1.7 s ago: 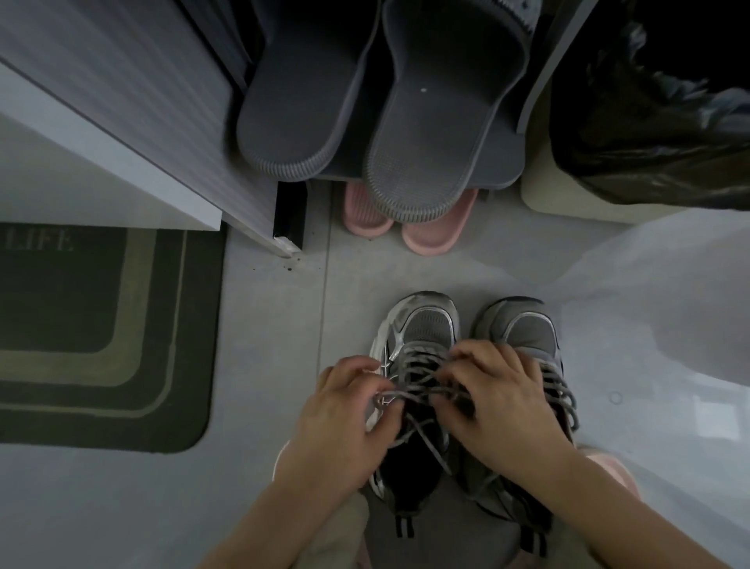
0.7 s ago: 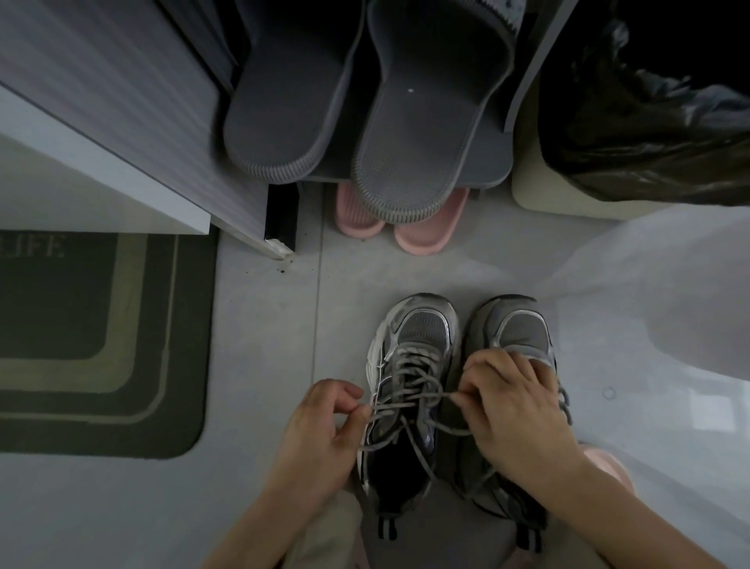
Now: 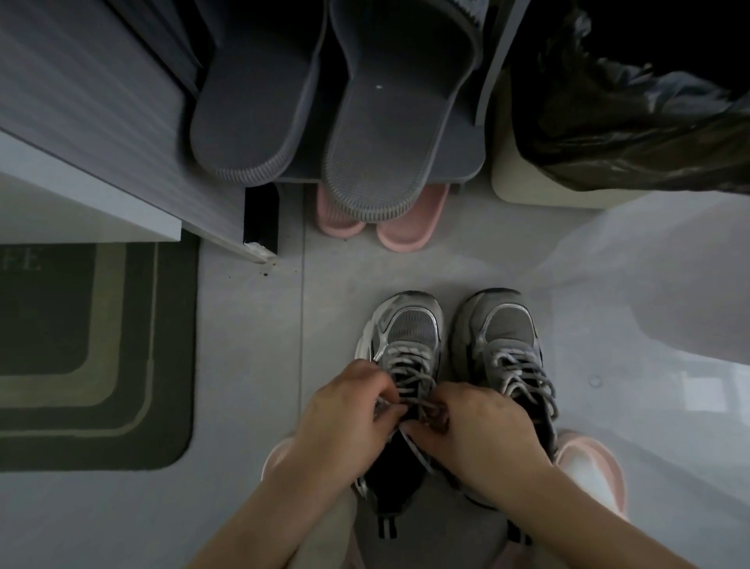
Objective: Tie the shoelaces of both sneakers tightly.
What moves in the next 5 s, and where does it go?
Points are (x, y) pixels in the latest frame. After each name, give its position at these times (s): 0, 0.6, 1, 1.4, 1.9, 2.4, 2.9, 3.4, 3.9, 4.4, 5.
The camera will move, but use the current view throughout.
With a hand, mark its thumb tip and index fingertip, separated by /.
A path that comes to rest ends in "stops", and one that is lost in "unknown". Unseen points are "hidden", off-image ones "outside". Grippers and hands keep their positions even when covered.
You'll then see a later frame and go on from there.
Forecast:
left hand: (405, 404)/(394, 396) (370, 404)/(365, 413) (401, 380)/(379, 378) (387, 373)/(372, 383) (388, 378)/(375, 376) (389, 431)/(372, 400) (385, 420)/(364, 386) (404, 444)/(393, 436) (342, 460)/(329, 458) (338, 487)/(343, 467) (373, 386)/(360, 390)
right hand: (402, 418)/(431, 408) (409, 408)/(438, 407) (401, 370)/(437, 354) (417, 382)/(428, 360) (409, 383)/(426, 373) (401, 423)/(417, 415) (446, 449)/(457, 459) (441, 414)/(469, 430) (429, 404)/(461, 426) (425, 410)/(464, 428) (430, 384)/(448, 396)

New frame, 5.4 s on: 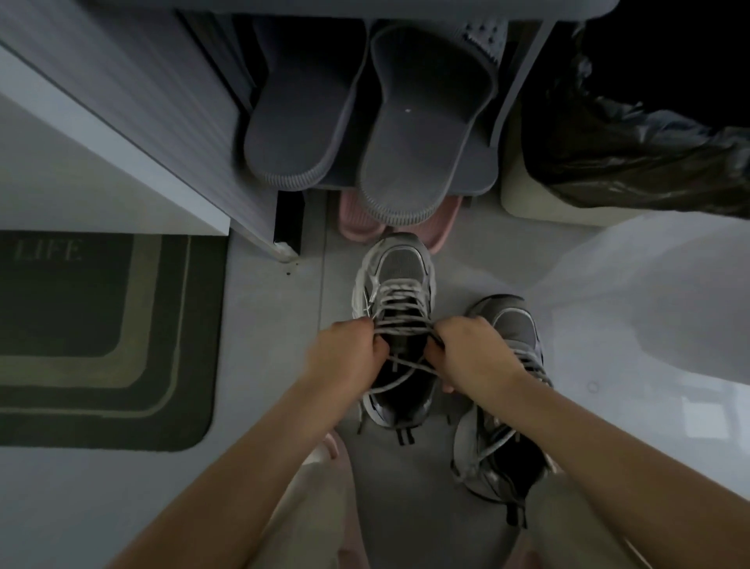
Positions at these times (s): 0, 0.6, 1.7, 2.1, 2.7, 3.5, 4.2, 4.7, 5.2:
gray and silver sneaker: (503, 400) (503, 400) (503, 400) (503, 400) (503, 400) (503, 400) (503, 400) (501, 368) (500, 371)
left hand: (375, 327)/(363, 339) (363, 377)/(349, 403) (402, 399)/(385, 340) (387, 360)/(384, 328) (393, 368)/(396, 334) (398, 361)/(394, 364) (429, 356)/(423, 354) (500, 376)/(472, 374) (501, 331)/(492, 326)
right hand: (427, 335)/(445, 353) (449, 396)/(464, 402) (404, 311)/(405, 308) (399, 364)/(408, 369) (414, 402)/(414, 374) (399, 368)/(439, 362) (528, 406)/(549, 378) (531, 383)/(535, 383) (530, 334)/(521, 331)

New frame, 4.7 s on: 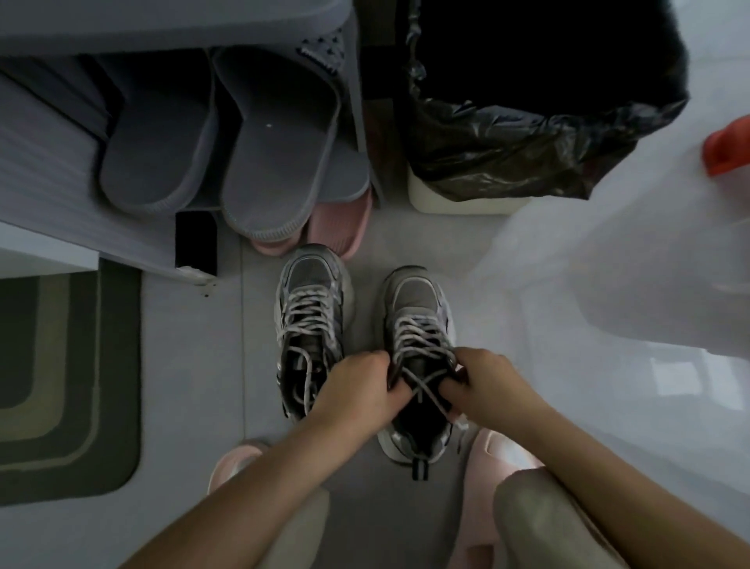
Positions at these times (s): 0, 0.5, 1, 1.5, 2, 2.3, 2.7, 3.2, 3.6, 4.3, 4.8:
left hand: (410, 374)/(387, 375) (408, 329)/(402, 325) (407, 318)/(403, 321) (416, 319)/(406, 320) (388, 322)/(386, 327) (410, 323)/(407, 317) (400, 324)/(397, 324) (394, 337)/(389, 334) (408, 334)/(397, 331) (395, 328)/(391, 333) (409, 336)/(404, 333)
right hand: (439, 376)/(446, 376) (438, 328)/(431, 327) (427, 323)/(431, 322) (427, 322)/(424, 318) (443, 327)/(449, 337) (423, 329)/(424, 324) (423, 325)/(425, 313) (440, 338)/(441, 335) (430, 346)/(442, 344) (447, 333)/(456, 333) (423, 342)/(433, 341)

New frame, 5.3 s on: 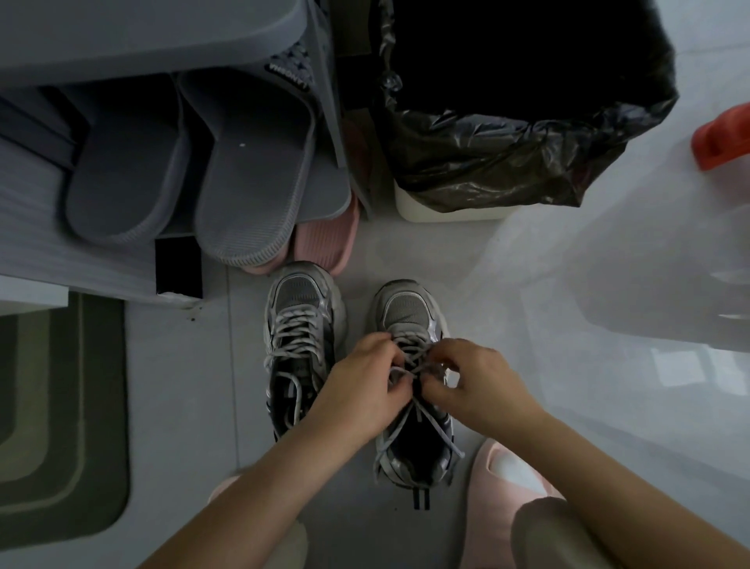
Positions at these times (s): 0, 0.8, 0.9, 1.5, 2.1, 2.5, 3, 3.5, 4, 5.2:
left hand: (411, 364)/(402, 351) (408, 366)/(395, 371) (400, 378)/(386, 387) (421, 381)/(392, 378) (410, 376)/(387, 378) (399, 352)/(384, 356) (404, 337)/(377, 333) (414, 359)/(386, 340) (383, 364)/(385, 355) (408, 420)/(393, 414)
right hand: (420, 378)/(425, 364) (415, 389)/(436, 350) (415, 389)/(436, 350) (413, 357)/(409, 349) (427, 381)/(432, 375) (434, 343)/(440, 353) (410, 353)/(433, 358) (418, 365)/(433, 356) (451, 346)/(460, 339) (448, 415)/(457, 421)

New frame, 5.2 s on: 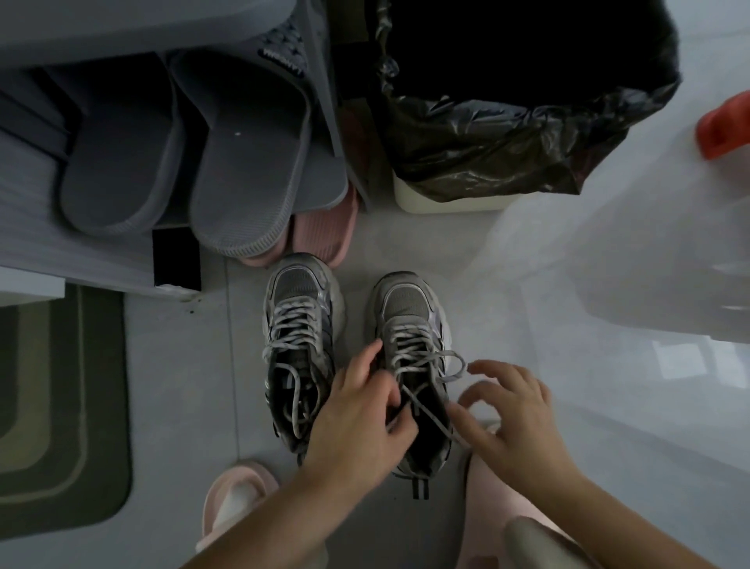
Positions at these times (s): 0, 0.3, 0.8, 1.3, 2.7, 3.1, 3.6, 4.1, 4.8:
left hand: (406, 411)/(391, 404) (407, 419)/(397, 419) (368, 451)/(362, 446) (401, 421)/(396, 415) (405, 378)/(382, 363) (413, 431)/(376, 408) (404, 423)/(397, 435) (417, 381)/(415, 385) (407, 444)/(386, 426)
right hand: (447, 405)/(455, 411) (430, 386)/(440, 389) (423, 379)/(439, 386) (427, 377)/(437, 380) (426, 385)/(433, 370) (442, 461)/(453, 413) (456, 444)/(464, 446) (413, 404)/(421, 381) (425, 428)/(440, 428)

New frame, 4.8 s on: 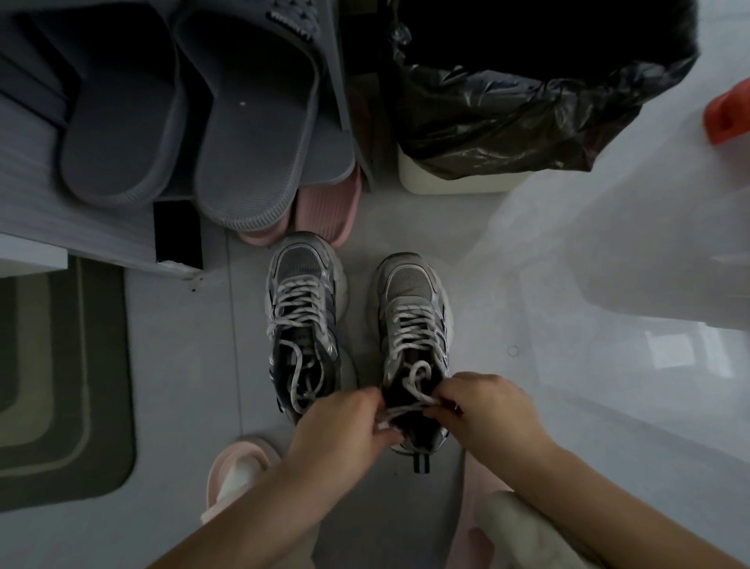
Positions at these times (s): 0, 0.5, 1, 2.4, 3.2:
gray and silver sneaker: (306, 328) (306, 328) (306, 328) outside outside
gray and silver sneaker: (415, 354) (414, 353) (414, 354) outside hidden
left hand: (408, 420)/(388, 404) (416, 396)/(415, 394) (421, 396)/(413, 393) outside unknown
right hand: (426, 405)/(441, 406) (424, 415)/(422, 417) (418, 416)/(418, 398) outside/(523, 357) unknown

